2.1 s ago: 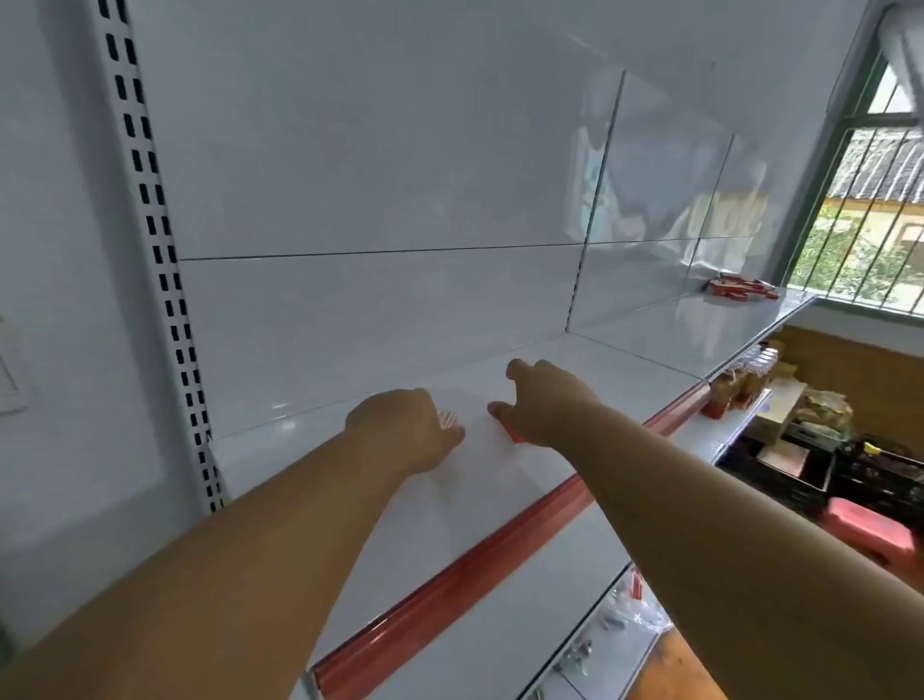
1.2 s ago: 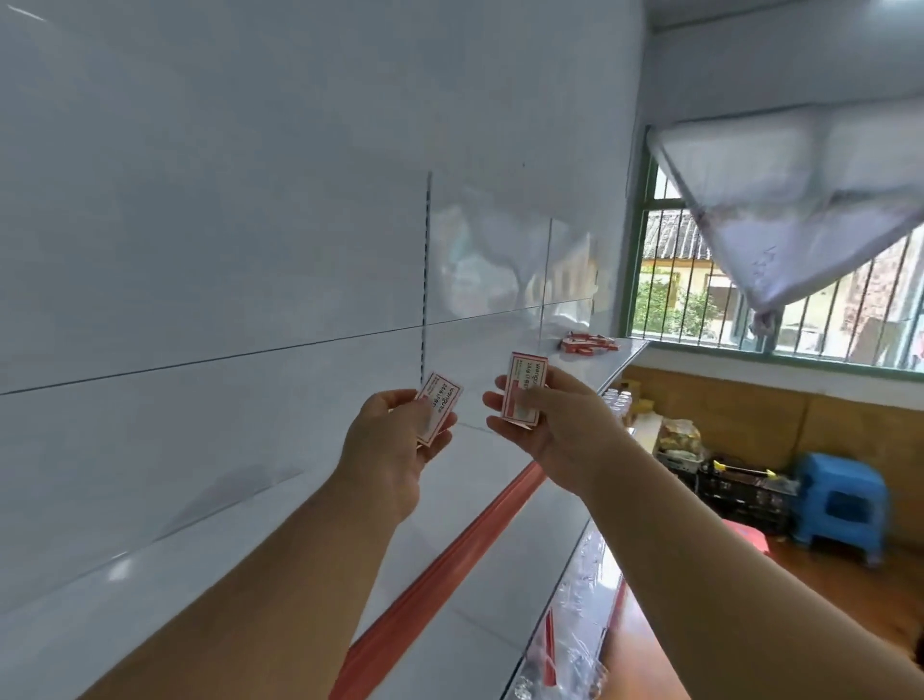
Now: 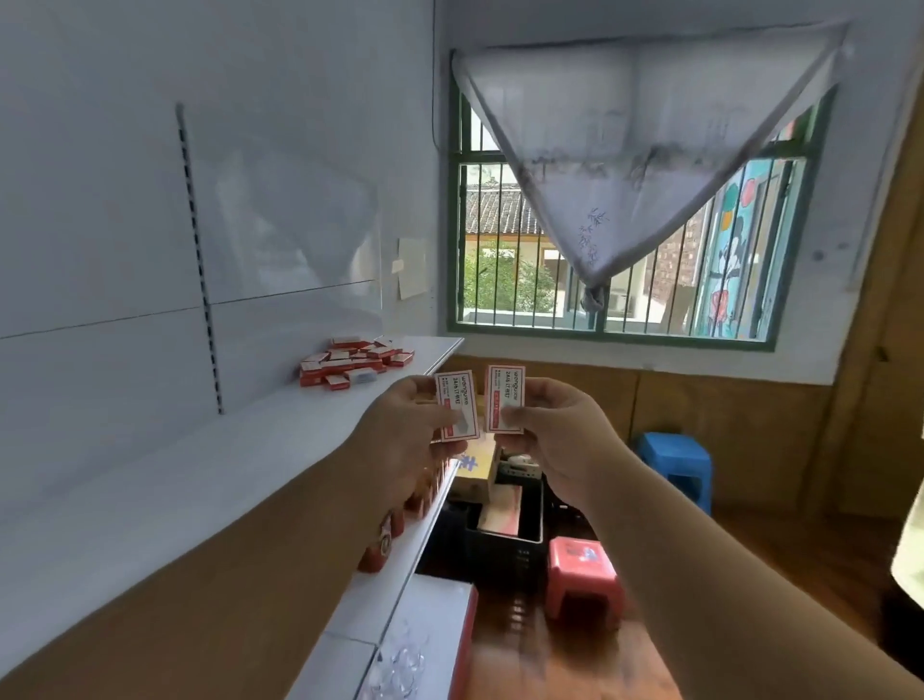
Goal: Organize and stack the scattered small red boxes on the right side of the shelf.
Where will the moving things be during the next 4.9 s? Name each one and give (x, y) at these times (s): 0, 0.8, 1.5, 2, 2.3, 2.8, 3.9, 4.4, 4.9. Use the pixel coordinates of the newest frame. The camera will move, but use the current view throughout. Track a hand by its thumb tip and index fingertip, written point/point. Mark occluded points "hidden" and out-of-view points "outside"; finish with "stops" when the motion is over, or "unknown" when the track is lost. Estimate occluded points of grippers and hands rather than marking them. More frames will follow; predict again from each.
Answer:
red and white staple box: (456, 406) (406, 354) (403, 365) stops
red and white staple box: (504, 398) (420, 338) (414, 355) stops
red and white staple box: hidden hidden (396, 344) (384, 345) (383, 315) (402, 311) (392, 335) stops
red and white staple box: hidden hidden hidden (382, 342) (389, 309) (406, 311) (392, 335) stops
left hand: (462, 420)/(451, 386) (400, 349)/(399, 345) (393, 352)/(393, 352) (384, 346)/(376, 337) (385, 317)/(375, 310) (409, 316)/(395, 305) (401, 340)/(385, 335) (402, 337)/(386, 333) (389, 336)/(380, 333)
right hand: (506, 417)/(502, 395) (424, 339)/(417, 339) (405, 355)/(410, 345) (389, 340)/(377, 331) (393, 309)/(391, 300) (410, 309)/(402, 305) (400, 335)/(390, 333) stops

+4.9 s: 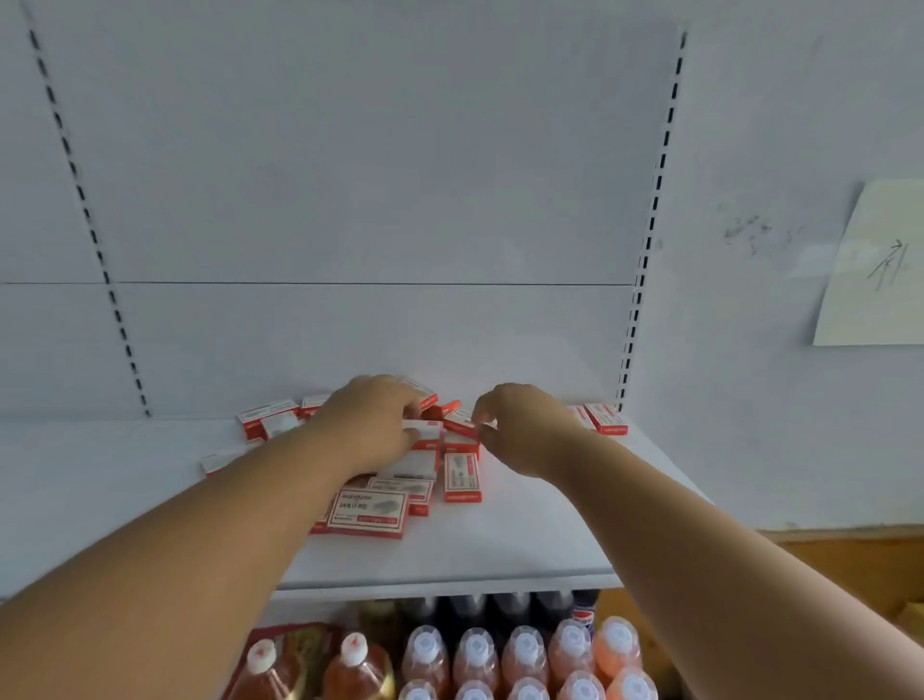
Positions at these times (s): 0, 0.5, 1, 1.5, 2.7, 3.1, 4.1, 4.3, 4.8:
red and white staple box: (423, 395) (423, 395) (416, 397) (421, 382) (578, 450) (594, 450) stops
red and white staple box: (462, 421) (463, 420) (451, 390) (472, 379) (622, 449) (625, 449) stops
white box with red sides: hidden hidden hidden hidden hidden (476, 434) hidden hidden (440, 428)
left hand: (421, 427)/(422, 412) (396, 439)/(411, 416) (393, 402)/(419, 367) (414, 371)/(408, 361) (603, 472)/(573, 452) (614, 472)/(592, 442) (475, 427)/(469, 411) (402, 429)/(404, 409) (398, 428)/(407, 405)
right hand: (485, 422)/(476, 422) (476, 437)/(484, 416) (465, 404)/(460, 395) (477, 364)/(479, 357) (611, 481)/(619, 441) (634, 460)/(625, 448) (495, 421)/(482, 399) (447, 428)/(437, 405) (436, 429)/(426, 416)

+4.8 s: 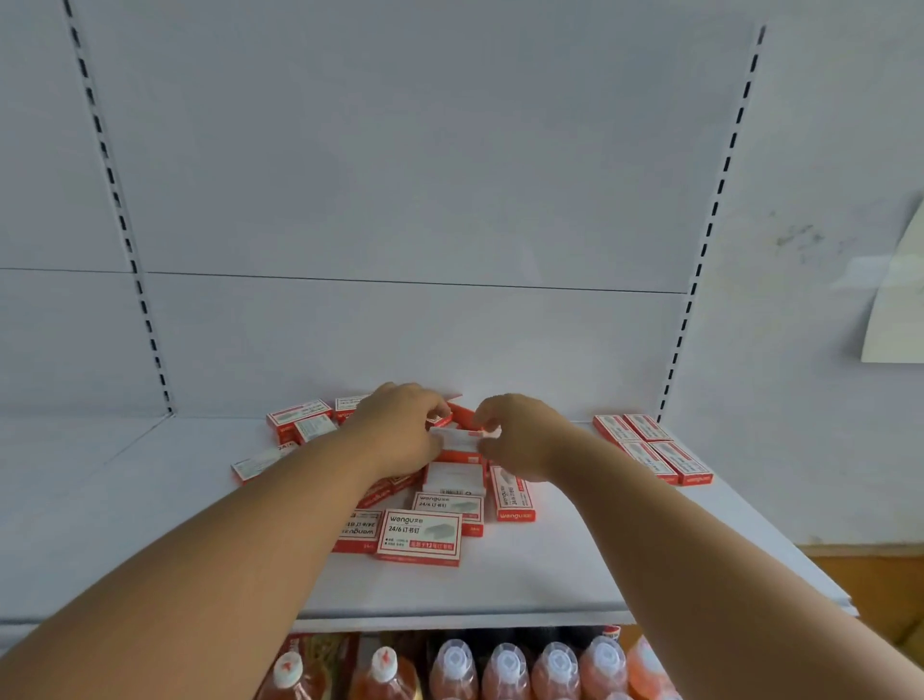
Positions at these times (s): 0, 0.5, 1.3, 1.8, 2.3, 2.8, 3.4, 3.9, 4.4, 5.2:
white box with red sides: (456, 443) (454, 428) (427, 391) (293, 392) (161, 406) (184, 426) (180, 426) stops
white box with red sides: (488, 436) (501, 442) (522, 388) (382, 368) (209, 401) (224, 431) (217, 428) stops
red and white staple box: hidden hidden hidden hidden hidden hidden (265, 411) (299, 408) (258, 352) (254, 354)
red and white staple box: hidden hidden hidden hidden hidden hidden (293, 432) (296, 431) (289, 330) (296, 336)
left hand: (446, 436)/(452, 411) (451, 454)/(450, 410) (420, 397)/(434, 389) (285, 398)/(279, 356) (134, 412)/(143, 385) (174, 415)/(151, 413) (209, 403)/(215, 404) (291, 410)/(288, 418) (253, 362)/(249, 342) (264, 360)/(262, 349)
right hand: (486, 438)/(473, 423) (499, 450)/(501, 429) (512, 353)/(493, 373) (387, 353)/(375, 362) (201, 389)/(217, 379) (224, 411)/(235, 412) (280, 364)/(263, 369) (295, 426)/(340, 429) (301, 351)/(316, 325) (318, 350)/(317, 337)

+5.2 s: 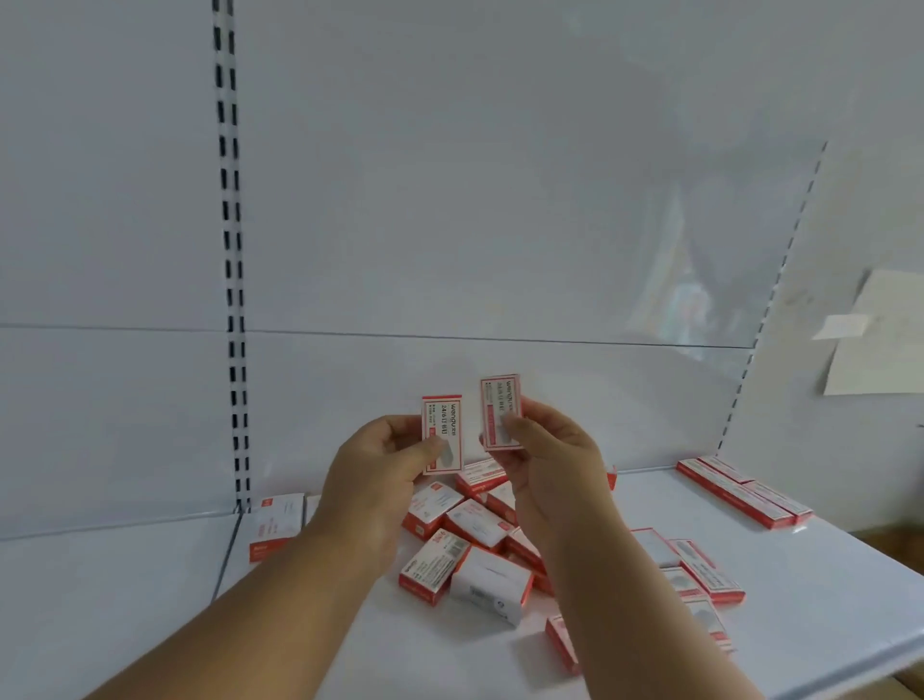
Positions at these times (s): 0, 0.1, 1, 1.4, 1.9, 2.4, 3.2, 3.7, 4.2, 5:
red and white staple box: (442, 433) (477, 424) (712, 467) stops
red and white staple box: (501, 411) (530, 407) (739, 464) stops
red and white staple box: hidden hidden hidden hidden hidden hidden (521, 418) (678, 444) (765, 497) (766, 494)
red and white staple box: hidden hidden (558, 475) (558, 475) (558, 475) (558, 475) (581, 407) (739, 423) (785, 491) (789, 490)
left hand: (437, 438)/(435, 424) (470, 427)/(465, 415) (711, 462)/(712, 458) (715, 466)/(708, 476) (676, 451)/(662, 442) (524, 457)/(525, 442) (520, 417)/(509, 391) (672, 457)/(670, 432) (766, 494)/(748, 484) (681, 503)/(684, 491)
right hand: (505, 423)/(497, 407) (534, 417)/(525, 407) (740, 458)/(746, 462) (733, 457)/(742, 463) (722, 438)/(717, 440) (603, 459)/(583, 456) (589, 402)/(584, 418) (747, 425)/(753, 412) (805, 489)/(796, 490) (704, 464)/(703, 469)

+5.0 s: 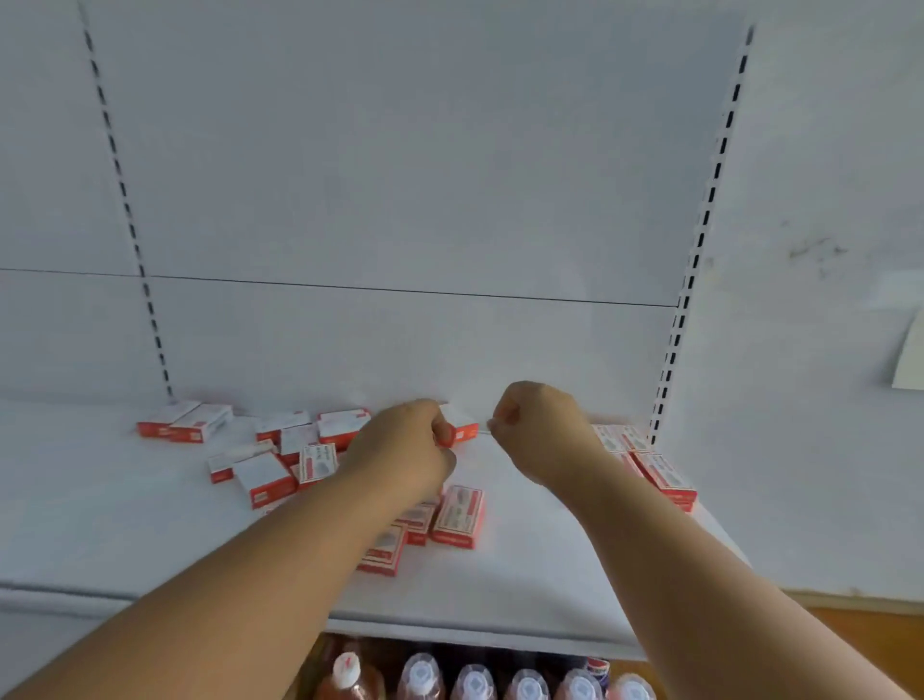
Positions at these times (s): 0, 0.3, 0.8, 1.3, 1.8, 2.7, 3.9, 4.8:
red and white staple box: (324, 468) (324, 468) (320, 460) (298, 424) (364, 418) (609, 420) (601, 430) (601, 430)
red and white staple box: (362, 457) (362, 457) (349, 447) (374, 415) (410, 423) (647, 416) (636, 429) (636, 429)
white box with red sides: hidden hidden hidden hidden hidden (410, 436) (410, 436) (403, 375)
white box with red sides: (459, 423) (459, 423) (459, 423) (459, 423) (459, 423) (459, 423) (440, 420) (471, 375)
left hand: (444, 448)/(449, 437) (319, 453)/(324, 438) (312, 465)/(317, 419) (278, 416)/(282, 396) (350, 417)/(344, 406) (605, 422)/(610, 419) (383, 396)/(395, 389) (406, 375)/(406, 361)
right hand: (497, 417)/(500, 423) (385, 423)/(382, 423) (346, 476)/(356, 444) (365, 434)/(364, 418) (409, 414)/(403, 424) (650, 415)/(657, 420) (447, 420)/(455, 408) (484, 382)/(457, 382)

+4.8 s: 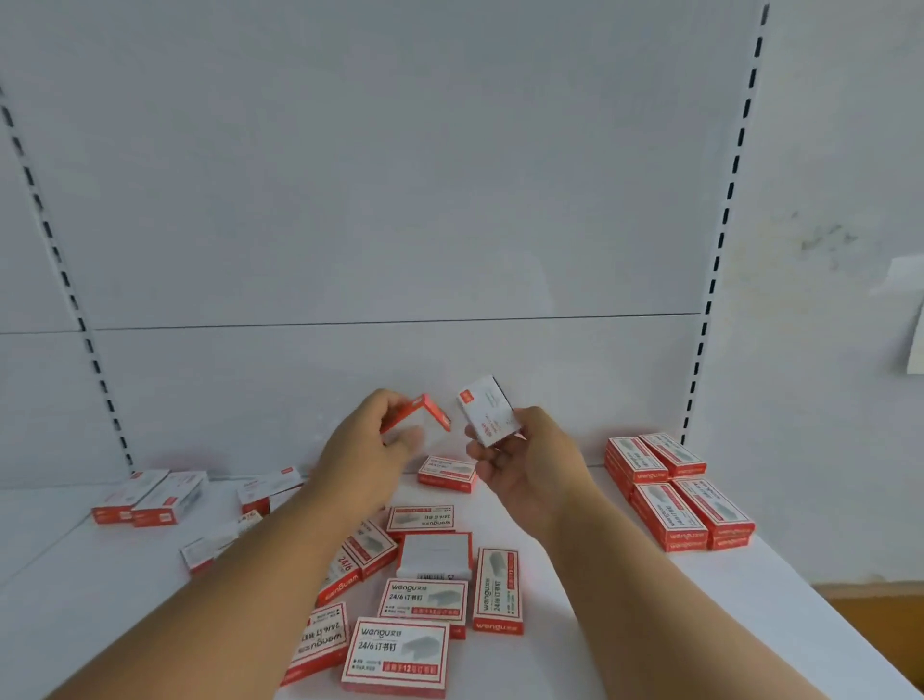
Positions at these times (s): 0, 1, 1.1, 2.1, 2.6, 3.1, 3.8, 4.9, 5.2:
red and white staple box: (316, 641) hidden hidden hidden hidden (266, 547) (253, 515) (666, 484) (667, 497)
white box with red sides: (416, 421) (63, 491) (49, 523) (54, 540) (57, 548) (57, 548) (57, 548) hidden hidden
white box with red sides: (489, 410) (155, 473) (140, 507) (119, 534) (109, 546) (109, 546) (109, 546) hidden hidden
red and white staple box: hidden hidden hidden hidden hidden hidden (329, 502) (711, 486) (709, 493)
left hand: (418, 419)/(416, 402) (58, 462)/(72, 490) (42, 491)/(47, 499) (100, 524)/(83, 531) (262, 646)/(269, 604) (251, 554)/(237, 532) (238, 538)/(236, 491) (667, 489)/(651, 490) (679, 497)/(652, 492)
right hand: (507, 418)/(476, 420) (138, 478)/(122, 471) (116, 500)/(132, 477) (167, 501)/(161, 505) (298, 627)/(303, 594) (340, 561)/(325, 544) (357, 498)/(355, 467) (722, 477)/(732, 489) (719, 478)/(729, 471)

